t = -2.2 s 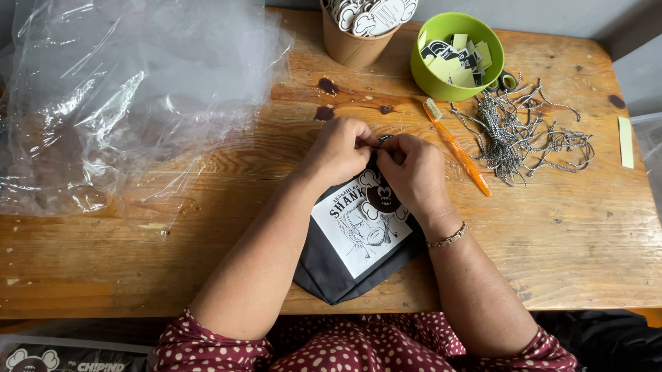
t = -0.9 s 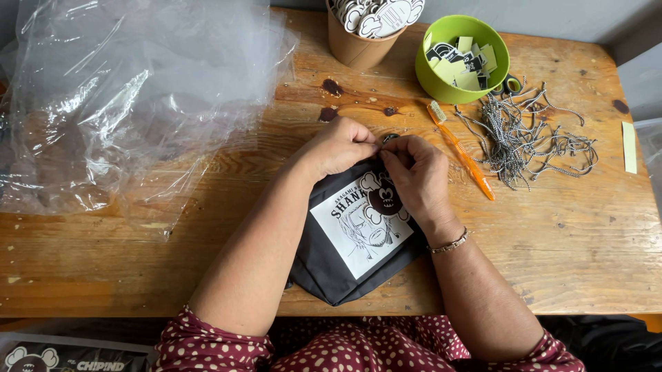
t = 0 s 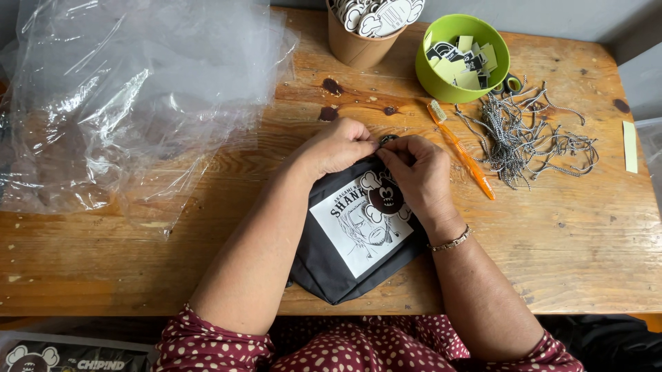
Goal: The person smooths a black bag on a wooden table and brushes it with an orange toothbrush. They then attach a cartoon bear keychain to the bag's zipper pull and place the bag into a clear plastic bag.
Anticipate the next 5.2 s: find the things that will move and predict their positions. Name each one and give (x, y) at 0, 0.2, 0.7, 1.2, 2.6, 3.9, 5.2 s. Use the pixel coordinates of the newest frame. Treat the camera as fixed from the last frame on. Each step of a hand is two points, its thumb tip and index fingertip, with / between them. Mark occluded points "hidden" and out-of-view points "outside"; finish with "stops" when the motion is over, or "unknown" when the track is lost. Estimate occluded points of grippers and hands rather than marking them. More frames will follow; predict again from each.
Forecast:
cartoon bear and crossbones keychain tag: (386, 196) (386, 196) (386, 197) (387, 199) (388, 199) (394, 185) (395, 195)
left hand: (379, 149)/(378, 152) (375, 146)/(374, 151) (376, 146)/(374, 151) (379, 140)/(375, 148) (378, 142)/(373, 150) (385, 141)/(386, 124) (380, 154)/(382, 149)
right hand: (379, 151)/(384, 148) (380, 151)/(383, 148) (379, 151)/(383, 149) (407, 144)/(396, 149) (394, 206)/(399, 186) (398, 135)/(398, 144) (395, 185)/(397, 170)

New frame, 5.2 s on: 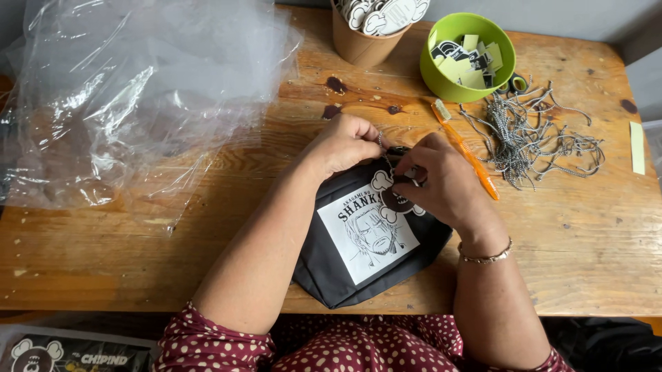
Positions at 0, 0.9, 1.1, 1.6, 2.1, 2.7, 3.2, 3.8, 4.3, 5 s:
left hand: (384, 153)/(386, 148) (389, 147)/(392, 141) (383, 145)/(387, 133) (382, 142)/(385, 128) (385, 141)/(385, 127) (388, 150)/(391, 147) (390, 158)/(401, 143) (390, 151)/(390, 158) (392, 145)/(390, 147) (390, 154)/(386, 154)
right hand: (398, 184)/(401, 169) (393, 155)/(392, 147) (403, 163)/(392, 157) (398, 144)/(393, 154) (384, 153)/(384, 155) (395, 148)/(395, 149) (396, 159)/(393, 152) (401, 152)/(401, 149) (392, 162)/(397, 156) (399, 146)/(404, 143)

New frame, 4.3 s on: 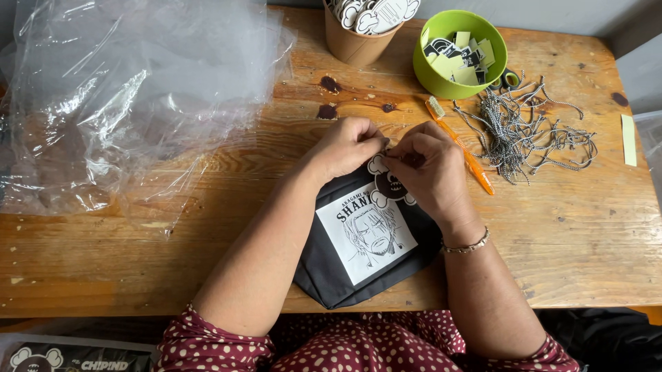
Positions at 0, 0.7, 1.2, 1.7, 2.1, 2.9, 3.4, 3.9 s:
left hand: (387, 142)/(385, 145) (385, 151)/(381, 152) (386, 146)/(385, 145) (387, 144)/(391, 138) (389, 150)/(391, 148) (397, 162)/(389, 161) (400, 164)/(395, 155) (394, 155)/(397, 155)
right hand: (387, 159)/(392, 153) (394, 143)/(399, 140) (386, 156)/(393, 153) (387, 156)/(392, 154) (393, 150)/(393, 150) (395, 155)/(397, 152) (397, 159)/(400, 149) (400, 155)/(394, 150)

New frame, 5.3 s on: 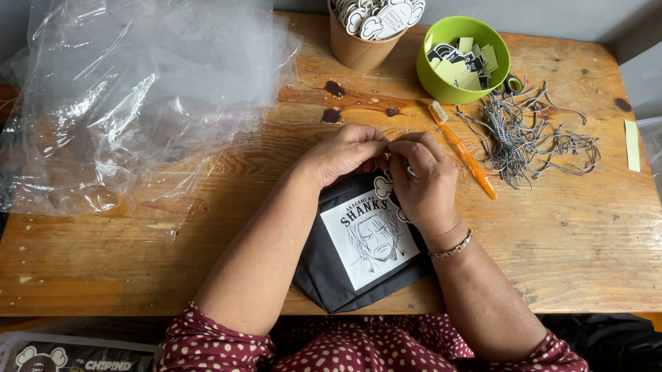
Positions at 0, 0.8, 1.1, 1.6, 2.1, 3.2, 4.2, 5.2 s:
black pouch with white Shanks print: (369, 235) (372, 239) (373, 239) (372, 240) (371, 240) (356, 193) (354, 199) (356, 191)
cartoon bear and crossbones keychain tag: (397, 195) (406, 194) (405, 192) (403, 193) (405, 191) (413, 170) hidden (432, 172)
left hand: (394, 147)/(392, 152) (389, 157)/(388, 163) (392, 157)/(389, 164) (391, 154)/(390, 162) (392, 159)/(389, 165) (368, 154)/(382, 140) (367, 180)/(349, 135) (345, 174)/(327, 139)
right hand: (395, 147)/(389, 147) (393, 166)/(397, 155) (398, 159)/(399, 160) (404, 166)/(406, 166) (409, 178)/(408, 181) (419, 168)/(419, 127) (372, 194)/(380, 152) (351, 188)/(370, 158)

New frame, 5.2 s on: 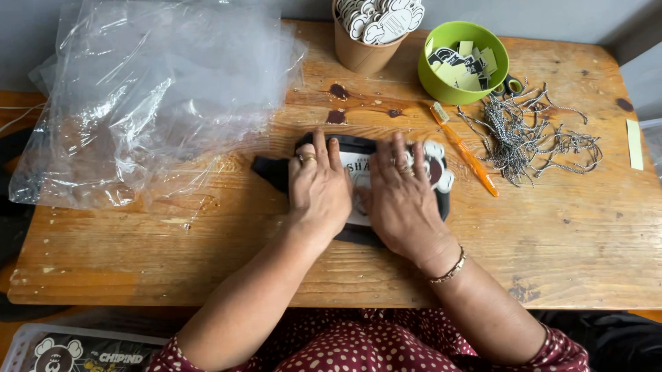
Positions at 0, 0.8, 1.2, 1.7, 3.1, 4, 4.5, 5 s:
black pouch with white Shanks print: (360, 188) (370, 179) stops
cartoon bear and crossbones keychain tag: (429, 167) (429, 167) (425, 154) (419, 160) (436, 149) (423, 158) (420, 157) (416, 159)
left hand: (349, 172)/(331, 139) (356, 163)/(345, 130) (396, 202)/(369, 148) (382, 177)/(368, 145) (369, 169)/(366, 131) (367, 178)/(361, 140) (368, 175)/(362, 138) (366, 177)/(367, 139)
right hand: (354, 184)/(373, 156) (341, 259)/(337, 239) (417, 160)/(429, 132) (418, 187)/(432, 168) (337, 264)/(341, 216) (418, 172)/(430, 149) (400, 177)/(424, 157) (396, 246)/(404, 209)

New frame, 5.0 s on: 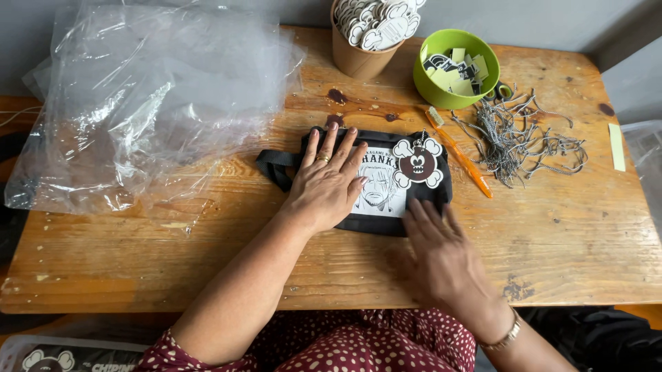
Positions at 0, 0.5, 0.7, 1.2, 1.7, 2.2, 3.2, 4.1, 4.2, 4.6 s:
clear plastic bag: (155, 112) (155, 112) (155, 112) (155, 112) (155, 112) (157, 103) (256, 147) (258, 140) (254, 137) (250, 141)
left hand: (365, 180)/(365, 143) (365, 180)/(365, 142) (366, 178)/(366, 141) (364, 182)/(365, 145) (337, 137)/(331, 148) (199, 139)/(187, 124) (271, 195)/(288, 181) (360, 145)/(361, 170) (348, 143)/(353, 160) (360, 148)/(347, 155)
right hand: (396, 247)/(403, 211) (399, 248)/(413, 225) (365, 245)/(370, 206) (357, 250)/(365, 204) (385, 226)/(388, 214) (320, 214)/(333, 210) (373, 156)/(371, 153) (352, 193)/(351, 192) (361, 175)/(357, 186) (348, 200)/(352, 170)

